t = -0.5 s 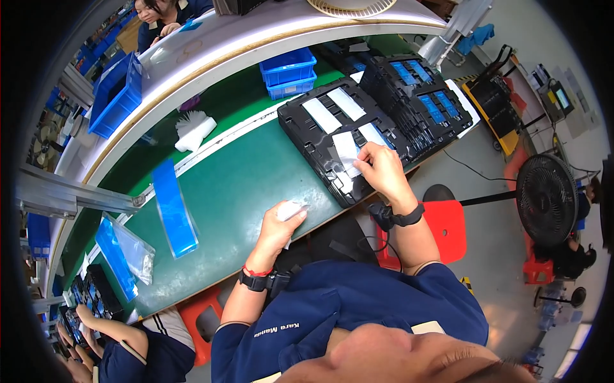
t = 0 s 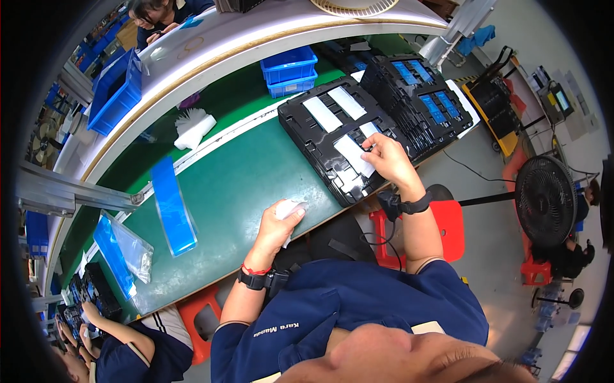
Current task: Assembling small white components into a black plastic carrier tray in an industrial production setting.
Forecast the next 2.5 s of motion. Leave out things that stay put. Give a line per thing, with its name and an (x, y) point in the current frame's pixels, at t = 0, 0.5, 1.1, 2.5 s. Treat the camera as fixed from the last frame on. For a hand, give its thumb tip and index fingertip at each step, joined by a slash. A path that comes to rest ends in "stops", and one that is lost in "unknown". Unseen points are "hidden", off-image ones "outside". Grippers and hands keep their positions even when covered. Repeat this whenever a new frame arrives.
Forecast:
crumpled white cloth: (288, 210) (288, 209) (288, 211) (342, 205)
left hand: (304, 211)/(301, 208) (303, 211)/(299, 209) (302, 212)/(299, 208) (347, 211)/(343, 190)
right hand: (366, 157)/(368, 148) (365, 152)/(370, 148) (379, 152)/(383, 145) (453, 112)/(460, 112)

